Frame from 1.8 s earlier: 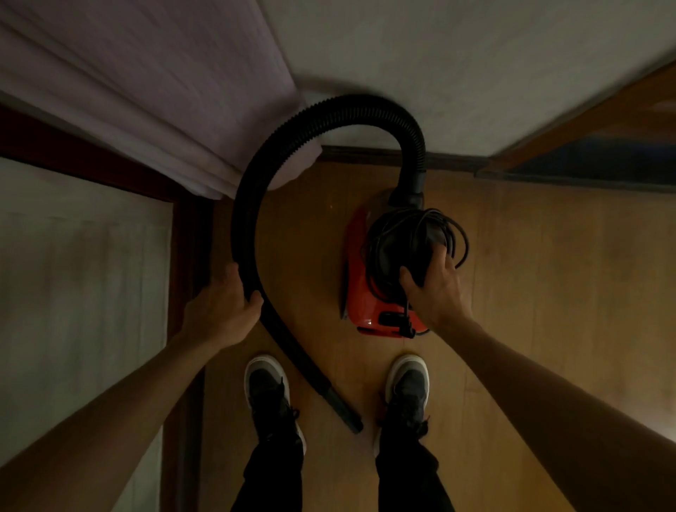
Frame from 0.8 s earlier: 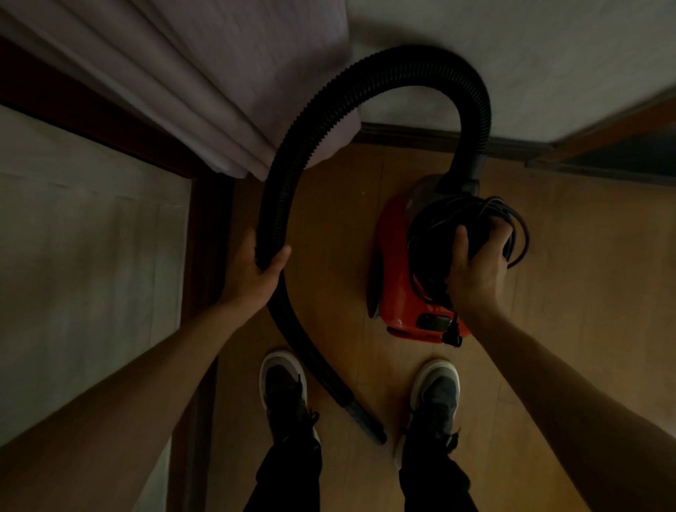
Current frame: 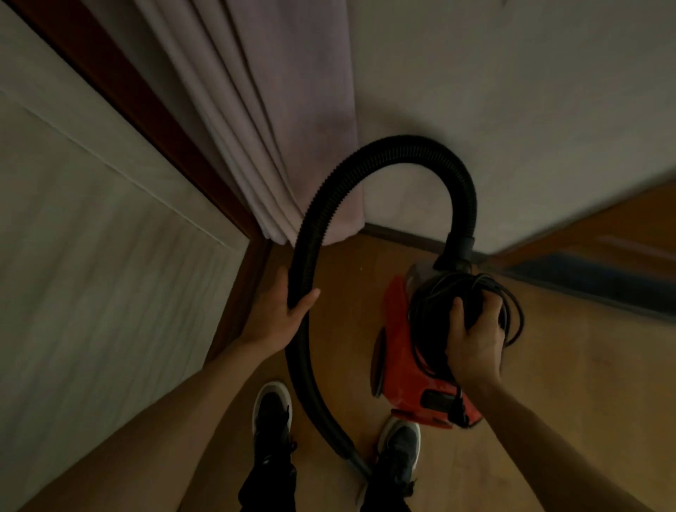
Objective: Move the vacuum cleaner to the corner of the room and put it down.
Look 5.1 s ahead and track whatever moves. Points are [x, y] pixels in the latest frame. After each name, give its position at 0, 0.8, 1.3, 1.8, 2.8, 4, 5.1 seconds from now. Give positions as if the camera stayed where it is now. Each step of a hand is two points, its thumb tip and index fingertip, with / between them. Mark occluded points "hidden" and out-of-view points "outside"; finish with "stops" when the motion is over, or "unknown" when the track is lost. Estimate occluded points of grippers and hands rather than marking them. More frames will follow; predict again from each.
red and black canister vacuum cleaner: [433, 346] [600, 413] hidden hidden hidden hidden hidden
black ribbed vacuum hose: [309, 238] [242, 124] hidden hidden hidden hidden hidden
black power plug with cord: [457, 412] outside hidden hidden hidden hidden hidden
left hand: [319, 286]/[303, 266] [285, 226]/[259, 190] unknown
right hand: [460, 298]/[472, 290] [671, 272]/outside unknown

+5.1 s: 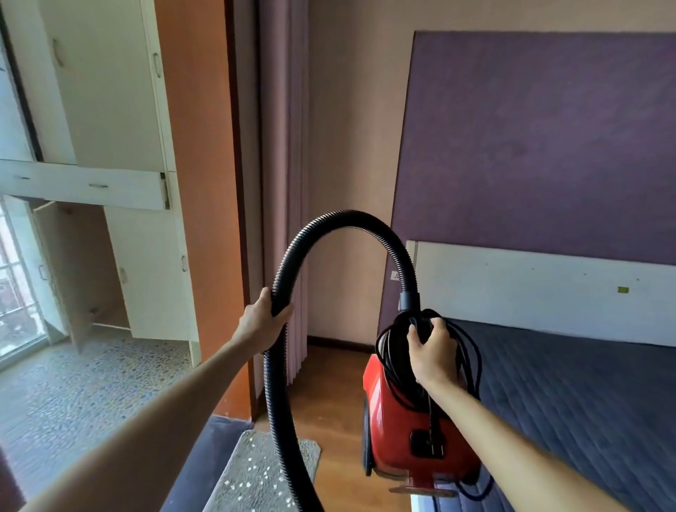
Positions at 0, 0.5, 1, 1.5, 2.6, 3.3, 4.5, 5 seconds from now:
red and black canister vacuum cleaner: [417, 410] [398, 356] [385, 315] [386, 300] [381, 268] [360, 259] [345, 301] [335, 333]
black ribbed vacuum hose: [280, 301] [295, 271] [302, 247] [312, 236] [328, 224] [316, 222] [304, 294] [292, 345]
black power plug with cord: [435, 439] [410, 376] [396, 331] [395, 312] [389, 274] [369, 262] [359, 295] [351, 327]
left hand: [289, 307]/[279, 300] [303, 278]/[293, 275] [309, 254]/[300, 251] [317, 244]/[309, 244] [326, 234]/[319, 234] [311, 234]/[305, 234] [304, 305]/[299, 309] [303, 349]/[299, 354]
right hand: [413, 326]/[423, 326] [397, 295]/[405, 295] [386, 266]/[392, 269] [386, 258]/[393, 260] [377, 242]/[380, 244] [354, 241]/[355, 241] [331, 294]/[329, 294] [323, 329]/[321, 328]

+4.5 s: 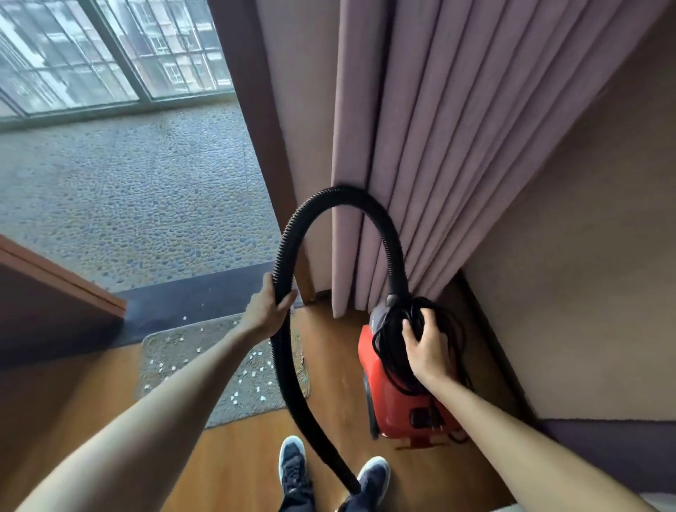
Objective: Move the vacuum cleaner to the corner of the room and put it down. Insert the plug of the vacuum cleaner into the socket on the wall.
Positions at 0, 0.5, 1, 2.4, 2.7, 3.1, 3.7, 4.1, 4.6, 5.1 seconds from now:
red and black canister vacuum cleaner: [406, 375] [361, 354] [355, 357] [349, 353] [351, 355] [352, 357] [394, 355] stops
black ribbed vacuum hose: [282, 277] [277, 311] [292, 331] [301, 324] [303, 328] [300, 330] [305, 332] [364, 295] stops
black power plug with cord: [436, 420] [404, 407] [386, 400] [376, 398] stops
left hand: [293, 291]/[280, 288] [285, 333]/[274, 333] [300, 351]/[288, 352] [304, 337]/[297, 334] [307, 345]/[300, 340] [302, 345]/[294, 342] [319, 315]/[307, 301] [347, 250]/[336, 223] [446, 149]/[435, 93] [567, 106]/[576, 18]
right hand: [406, 322]/[416, 313] [369, 338]/[375, 331] [368, 349]/[374, 343] [366, 349]/[374, 345] [370, 350]/[377, 347] [369, 353]/[378, 346] [381, 327]/[391, 308] [413, 258]/[432, 226] [564, 169]/[605, 101] outside

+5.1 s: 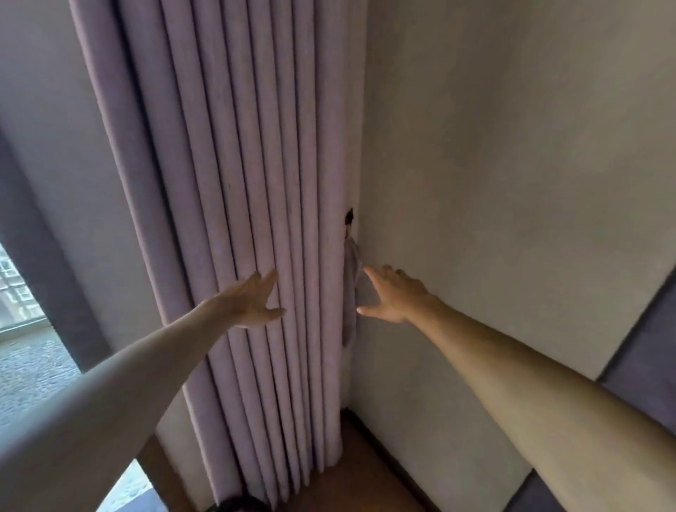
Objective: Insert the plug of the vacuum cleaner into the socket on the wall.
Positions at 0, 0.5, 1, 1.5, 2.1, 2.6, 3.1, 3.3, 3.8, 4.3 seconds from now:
left hand: [286, 308]/[276, 266] [296, 297]/[293, 259] [290, 330]/[299, 292] [320, 390]/[332, 355] [309, 495]/[319, 461] outside outside outside outside outside
right hand: [357, 309]/[365, 264] [372, 311]/[389, 268] [375, 363]/[401, 324] [397, 454]/[427, 425] outside outside outside outside outside outside

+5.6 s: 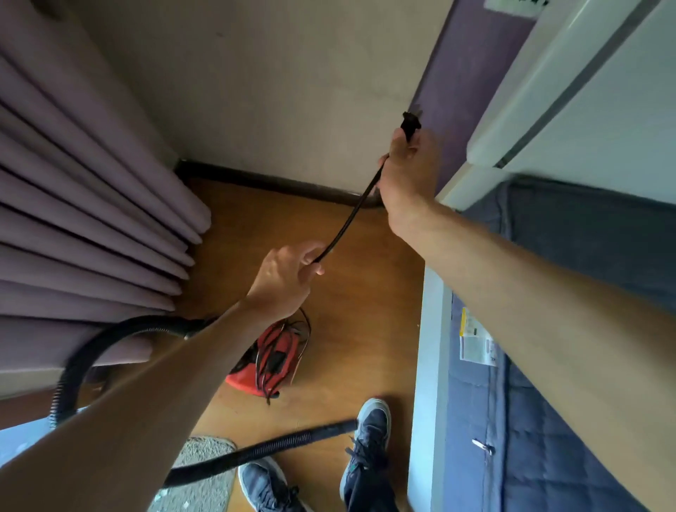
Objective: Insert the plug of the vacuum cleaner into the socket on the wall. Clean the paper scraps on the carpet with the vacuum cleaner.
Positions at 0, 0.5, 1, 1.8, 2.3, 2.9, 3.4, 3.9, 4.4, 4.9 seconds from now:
black power plug with cord: [410, 123] [557, 20] outside [511, 9] [512, 10] outside outside [512, 1] stops
left hand: [318, 260]/[329, 245] [424, 221]/[437, 217] [465, 183]/[492, 172] [469, 146]/[487, 131] [465, 144]/[476, 135] [464, 141]/[476, 130] [470, 134]/[474, 133] [460, 32]/outside unknown
right hand: [403, 129]/[398, 140] [532, 29]/[525, 47] [532, 14]/[519, 49] [505, 22]/[507, 31] [507, 26]/[511, 30] [510, 15]/[517, 10] [515, 7]/[527, 2] outside unknown

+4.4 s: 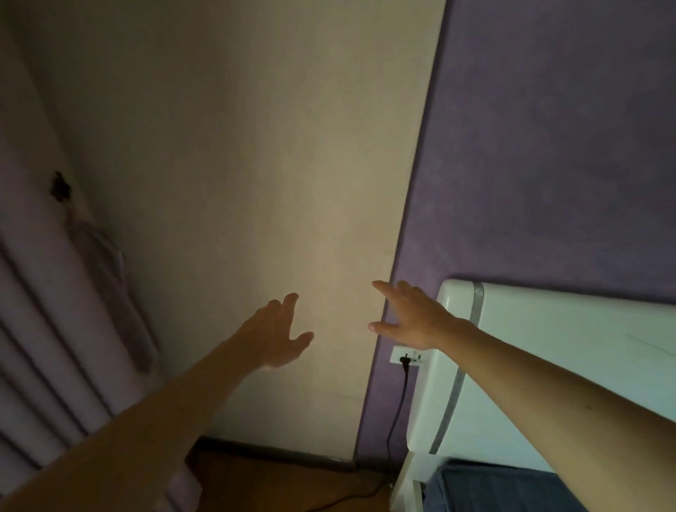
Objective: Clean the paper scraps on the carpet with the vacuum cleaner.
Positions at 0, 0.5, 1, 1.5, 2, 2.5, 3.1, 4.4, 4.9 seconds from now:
left hand: [313, 329]/[295, 288] [161, 267]/[151, 192] [22, 288]/[25, 160] outside outside/[14, 500] outside outside outside outside
right hand: [366, 324]/[374, 280] [290, 265]/[306, 180] [240, 311]/[281, 149] unknown

